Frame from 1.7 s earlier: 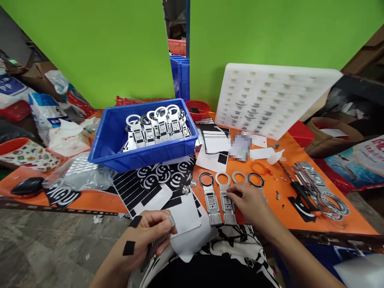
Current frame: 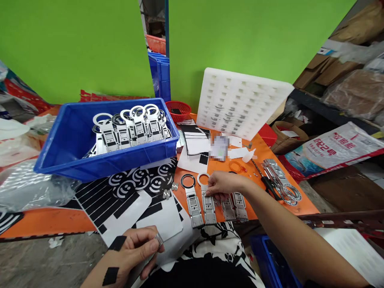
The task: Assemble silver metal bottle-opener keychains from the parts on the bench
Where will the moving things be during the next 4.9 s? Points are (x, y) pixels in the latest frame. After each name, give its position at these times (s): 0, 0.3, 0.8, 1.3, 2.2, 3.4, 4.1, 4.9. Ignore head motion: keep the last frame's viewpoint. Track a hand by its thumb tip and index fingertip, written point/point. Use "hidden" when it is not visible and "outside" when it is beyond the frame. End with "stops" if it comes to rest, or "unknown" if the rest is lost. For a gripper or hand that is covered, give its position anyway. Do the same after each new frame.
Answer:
long stack of thin silver metal strips: (146, 258) (147, 256) (145, 262) (170, 272) outside outside outside outside
left hand: (159, 237)/(161, 255) (161, 237)/(162, 254) (159, 241)/(159, 257) (188, 245)/(188, 260) (202, 282)/outside outside (207, 283)/outside (206, 285)/outside
right hand: (205, 194)/(215, 196) (206, 194)/(215, 196) (234, 171)/(230, 173) (195, 259)/(182, 235) outside/(190, 276) outside/(210, 281) outside/(204, 278) outside/(216, 282)

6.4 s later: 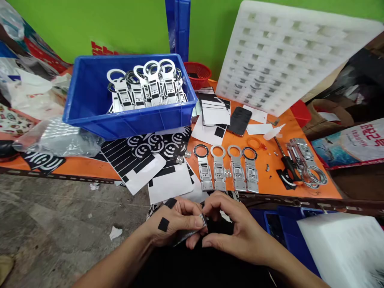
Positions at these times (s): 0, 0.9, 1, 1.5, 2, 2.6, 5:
long stack of thin silver metal strips: (189, 233) (194, 237) (194, 238) (166, 215) (164, 171) (162, 139) (162, 139)
small bunch of silver metal strips: hidden hidden hidden (226, 252) (217, 224) (217, 192) (231, 212)
left hand: (204, 221)/(201, 229) (211, 228)/(206, 236) (210, 228)/(206, 235) (185, 187)/(184, 197) (183, 139)/(180, 146) (217, 198)/(213, 206) (225, 210)/(225, 209)
right hand: (203, 242)/(205, 220) (205, 238)/(211, 230) (206, 237)/(211, 230) (213, 248)/(223, 251) (208, 225)/(214, 227) (228, 194)/(215, 186) (345, 216)/(340, 208)

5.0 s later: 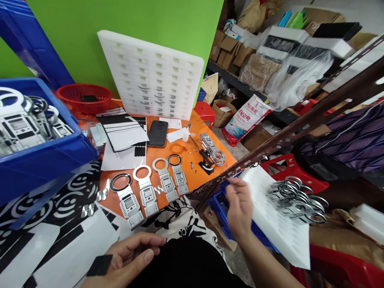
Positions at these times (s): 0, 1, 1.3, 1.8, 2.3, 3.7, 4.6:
small bunch of silver metal strips: (164, 240) (120, 238) (123, 245) (127, 252) (132, 249) (133, 245) (128, 220)
left hand: (154, 246)/(161, 239) (120, 235)/(118, 243) (121, 243)/(122, 249) (126, 250)/(125, 262) (133, 247)/(130, 264) (131, 242)/(125, 256) (123, 225)/(119, 234)
right hand: (229, 185)/(228, 180) (125, 242)/(108, 230) (127, 248)/(115, 243) (130, 257)/(120, 254) (137, 252)/(120, 253) (140, 241)/(131, 245) (150, 148)/(152, 142)

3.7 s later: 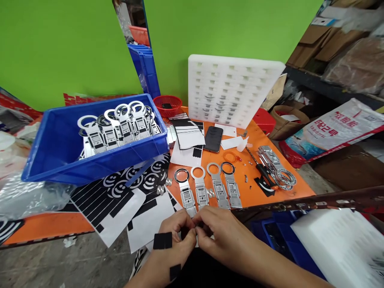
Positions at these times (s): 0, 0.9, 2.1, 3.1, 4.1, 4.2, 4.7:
small bunch of silver metal strips: (196, 230) (190, 207) (182, 205) (182, 192) (179, 186) (179, 185) (176, 193)
left hand: (194, 227)/(190, 236) (187, 210)/(184, 216) (184, 206)/(179, 214) (178, 194)/(177, 204) unknown
right hand: (201, 231)/(194, 230) (208, 149)/(208, 143) (215, 146)/(215, 139) (196, 166)/(193, 162) (207, 138)/(208, 126) stops

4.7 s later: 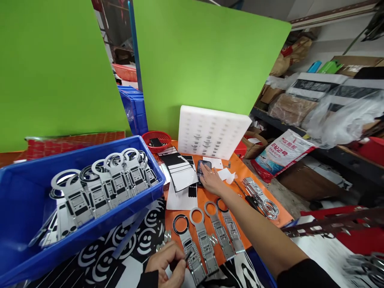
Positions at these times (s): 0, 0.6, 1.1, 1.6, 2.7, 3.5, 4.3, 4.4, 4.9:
small bunch of silver metal strips: (187, 256) (187, 260) (209, 256) (208, 274) (187, 259) (194, 244) (202, 246) (202, 246) (216, 257)
left hand: (183, 256)/(179, 270) (182, 259)/(180, 275) (206, 254)/(205, 274) (205, 274)/outside (180, 263)/(182, 277) (188, 249)/(189, 261) (197, 250)/(199, 264) (196, 250)/(198, 262) (210, 264)/(215, 276)
right hand: (201, 176)/(201, 163) (220, 184)/(214, 170) (211, 175)/(206, 160) (222, 186)/(216, 169) (220, 189)/(208, 181) (219, 187)/(208, 179) (215, 187)/(204, 178) (215, 186)/(205, 179) (218, 251)/(222, 265)

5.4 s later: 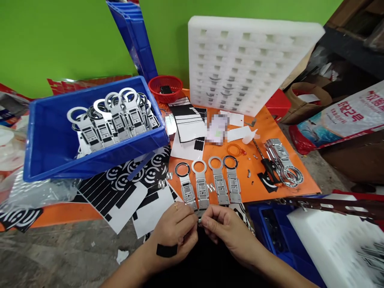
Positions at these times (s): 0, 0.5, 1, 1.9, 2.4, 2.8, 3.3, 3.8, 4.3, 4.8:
small bunch of silver metal strips: (199, 220) (193, 221) (197, 217) (199, 216) (200, 215) (198, 207) (206, 191) (200, 197) hidden hidden
left hand: (193, 222)/(198, 231) (185, 225)/(184, 232) (195, 216)/(190, 223) (201, 213)/(192, 219) (203, 213)/(195, 220) (199, 206)/(195, 213) (190, 205)/(198, 201) (192, 212)/(203, 203) (191, 209)/(203, 198) (191, 205)/(203, 195)
right hand: (200, 215)/(205, 226) (193, 224)/(188, 222) (199, 215)/(201, 224) (197, 229)/(193, 212) (197, 223)/(197, 214) (199, 209)/(198, 207) (207, 193)/(206, 194) (204, 196)/(202, 200) (211, 200)/(203, 196) (222, 204)/(207, 193)

